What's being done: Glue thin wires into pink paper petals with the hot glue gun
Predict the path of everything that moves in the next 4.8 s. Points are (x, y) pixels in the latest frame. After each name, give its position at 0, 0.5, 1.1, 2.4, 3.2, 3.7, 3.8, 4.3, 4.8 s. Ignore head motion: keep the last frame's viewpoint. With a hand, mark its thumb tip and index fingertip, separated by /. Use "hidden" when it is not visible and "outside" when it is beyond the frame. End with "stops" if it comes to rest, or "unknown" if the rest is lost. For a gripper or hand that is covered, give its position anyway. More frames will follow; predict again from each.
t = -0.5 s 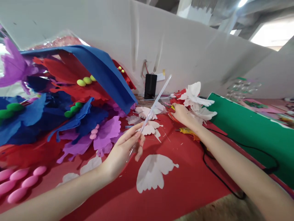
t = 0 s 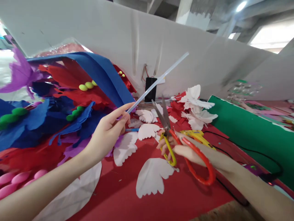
translucent glue stick: (139, 101) (144, 124) (143, 128) (165, 166) (160, 141) (206, 140) (216, 129) (207, 138) (197, 148)
translucent glue stick piece: (175, 65) (178, 108) (169, 113) (162, 128) hidden hidden hidden hidden hidden
scissors with red and yellow handles: (171, 120) (168, 136) (167, 138) (165, 114) stops
yellow hot glue gun: (195, 134) (195, 134) (195, 134) (195, 134) (195, 134) (195, 134) (195, 134) (199, 133) (175, 131)
left hand: (131, 116)/(134, 105) (140, 130)/(142, 126) (134, 133)/(135, 136) (150, 169)/(148, 181) (154, 146)/(151, 157) (159, 177)/(166, 185) (156, 186)/(165, 197) (155, 183)/(161, 192) unknown

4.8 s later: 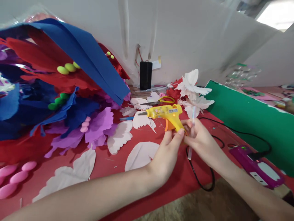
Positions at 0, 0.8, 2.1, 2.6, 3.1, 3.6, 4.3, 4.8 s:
translucent glue stick: (192, 132) (216, 113) (235, 116) (241, 113) (244, 117) (244, 117) (244, 121) (245, 123)
yellow hot glue gun: (169, 114) (169, 122) (174, 124) (176, 119) (176, 120) (177, 122) stops
right hand: (174, 131)/(183, 126) (231, 103)/(223, 111) (253, 111)/(242, 113) (227, 114)/(237, 112) (232, 115)/(246, 113) (231, 118)/(244, 114) (238, 121)/(237, 118) (224, 121)/(223, 122)

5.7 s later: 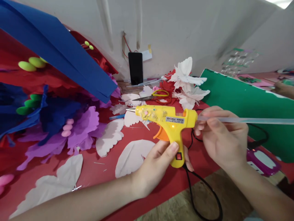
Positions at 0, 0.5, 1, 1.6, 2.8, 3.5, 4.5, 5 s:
translucent glue stick: (241, 120) (204, 121) (203, 105) hidden (189, 118) stops
yellow hot glue gun: (171, 120) (168, 116) (177, 114) (178, 125) (178, 125) (178, 125) (177, 116) (168, 114)
pale pink paper petal: (133, 158) (133, 158) (142, 155) (141, 156) (140, 180) (141, 182) (141, 182) (140, 172)
left hand: (184, 139)/(190, 167) (178, 137)/(178, 152) (143, 170)/(144, 146) (143, 181)/(140, 151) (120, 167)/(143, 175) (122, 179)/(141, 178) (124, 178)/(142, 177) (126, 168)/(139, 164)
right hand: (209, 120)/(208, 118) (172, 134)/(167, 138) (182, 119)/(183, 124) (169, 118)/(169, 117) (148, 111)/(149, 112) (150, 112)/(151, 113) (180, 124)/(183, 120) (164, 120)/(162, 121)

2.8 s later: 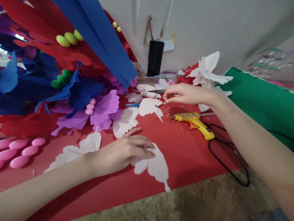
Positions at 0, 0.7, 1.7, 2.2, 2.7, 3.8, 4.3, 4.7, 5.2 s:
yellow hot glue gun: (193, 120) (193, 120) (193, 112) (186, 108) stops
pale pink paper petal: (154, 163) (154, 166) (154, 166) (154, 157) stops
thin white wire: hidden hidden hidden (173, 109) (152, 143) (151, 150) stops
left hand: (135, 149)/(157, 160) (136, 160)/(154, 163) (138, 160)/(155, 162) (141, 151)/(153, 150) (135, 143)/(148, 148) (138, 150)/(150, 147) (139, 156)/(150, 148) stops
right hand: (166, 101)/(166, 104) (166, 104)/(167, 105) (195, 120)/(198, 117) (181, 113)/(178, 114) (166, 139)/(163, 143) (166, 140)/(163, 146) (167, 142)/(162, 147) (167, 144)/(164, 148) (167, 144)/(168, 148)

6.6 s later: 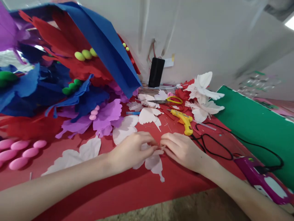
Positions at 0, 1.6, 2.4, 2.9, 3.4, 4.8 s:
scissors with red and yellow handles: (167, 102) (174, 86) hidden hidden hidden (165, 101)
thin white wire: (159, 149) (156, 155) (159, 111) (165, 124) (164, 124) (143, 151)
left hand: (154, 146)/(156, 152) (145, 159)/(151, 164) (156, 117)/(156, 119) (163, 127)/(161, 134) (161, 126)/(162, 132) (149, 129)/(148, 135)
right hand: (163, 146)/(161, 148) (174, 95)/(176, 84) unknown

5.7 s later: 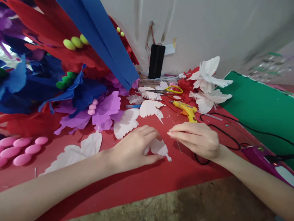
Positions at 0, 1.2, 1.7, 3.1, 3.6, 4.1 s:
thin white wire: (176, 139) (177, 160) hidden (179, 158) (171, 146) (157, 143)
left hand: (162, 154)/(161, 145) (157, 153)/(158, 148) (160, 155)/(159, 148) (145, 135)/(151, 134) (144, 137)/(150, 133) (144, 143)/(147, 141)
right hand: (177, 138)/(169, 139) (179, 152)/(173, 154) (174, 152)/(168, 153) (180, 149)/(172, 155) (173, 144)/(167, 145) (163, 143)/(156, 145)

